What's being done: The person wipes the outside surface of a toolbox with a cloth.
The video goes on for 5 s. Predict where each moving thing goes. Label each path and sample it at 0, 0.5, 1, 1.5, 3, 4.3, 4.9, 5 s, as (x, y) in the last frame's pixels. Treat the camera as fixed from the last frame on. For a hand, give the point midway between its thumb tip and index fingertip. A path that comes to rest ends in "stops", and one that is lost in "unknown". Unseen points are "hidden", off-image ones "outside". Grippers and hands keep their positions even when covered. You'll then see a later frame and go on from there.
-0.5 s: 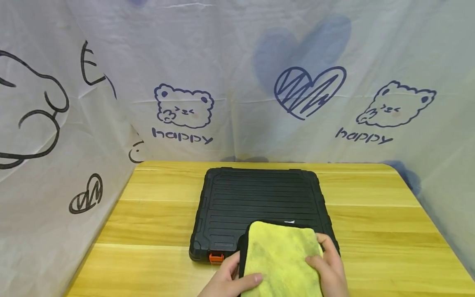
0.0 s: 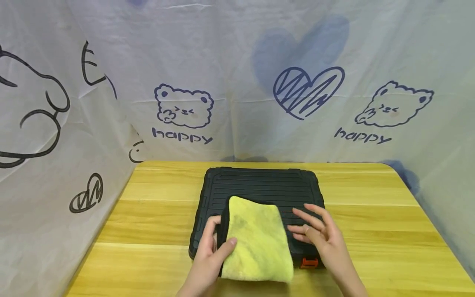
yellow cloth with black trim: (256, 240) (190, 200) (171, 179) (197, 177) (197, 200) (186, 232) (189, 211) (192, 203)
left hand: (233, 224) (179, 185) (154, 163) (186, 163) (197, 188) (195, 199) (195, 182) (196, 178)
right hand: (300, 209) (311, 196) (312, 198) unknown

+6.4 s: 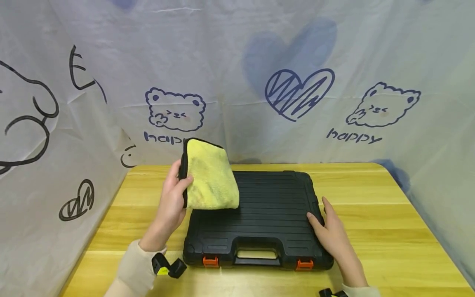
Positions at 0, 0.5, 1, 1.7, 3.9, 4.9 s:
yellow cloth with black trim: (209, 177) (242, 219) (255, 241) (264, 249) hidden (357, 220)
left hand: (193, 165) (219, 203) (230, 229) (235, 234) (192, 226) (182, 225)
right hand: (310, 201) (274, 218) (275, 230) (282, 238) unknown

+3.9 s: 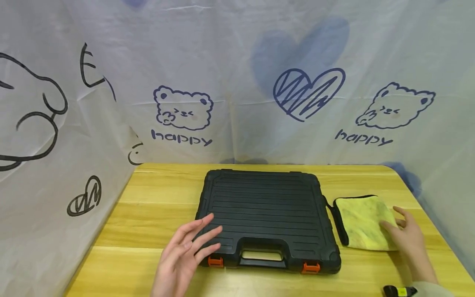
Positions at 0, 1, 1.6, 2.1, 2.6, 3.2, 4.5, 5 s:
black plastic toolbox with orange latches: (263, 215) (263, 215) (263, 215) (263, 215) (263, 215) (263, 215) (263, 215) (265, 225)
left hand: (198, 225) (188, 223) (155, 206) (162, 210) (172, 217) (178, 223) (196, 237) (185, 238)

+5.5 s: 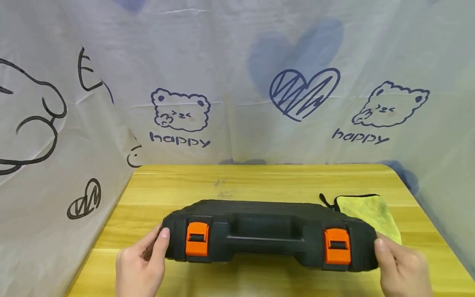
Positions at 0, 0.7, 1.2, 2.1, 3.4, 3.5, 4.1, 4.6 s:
black plastic toolbox with orange latches: (267, 231) (264, 195) (264, 189) (265, 195) (260, 216) stops
left hand: (170, 220) (184, 167) (189, 167) (193, 172) (207, 195) (206, 195) (206, 195) (207, 189)
right hand: (365, 232) (342, 169) (328, 174) (328, 179) (307, 190) (307, 190) (306, 193) (312, 195)

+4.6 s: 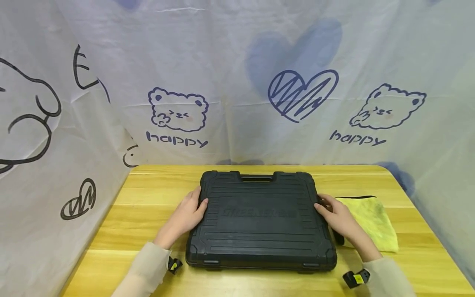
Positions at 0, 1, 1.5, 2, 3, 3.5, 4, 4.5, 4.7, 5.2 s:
yellow cloth with black trim: (369, 221) (364, 223) (362, 224) (323, 208) (246, 176) (231, 178) (224, 188) (225, 202) (230, 215) (237, 232)
left hand: (204, 189) (199, 200) stops

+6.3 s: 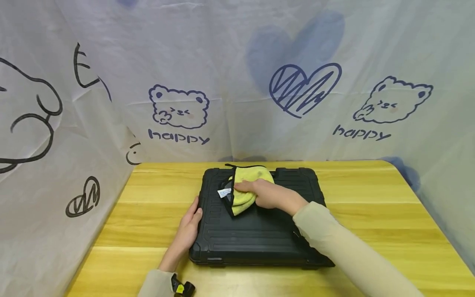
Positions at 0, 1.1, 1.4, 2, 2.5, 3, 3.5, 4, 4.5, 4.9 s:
yellow cloth with black trim: (246, 186) (245, 181) (254, 176) (228, 162) (223, 166) (257, 170) (276, 167) (284, 171) (277, 196) (273, 219)
right hand: (245, 188) (249, 172) (254, 168) (230, 163) (228, 164) (264, 167) (279, 164) (272, 179) (266, 207) (265, 236)

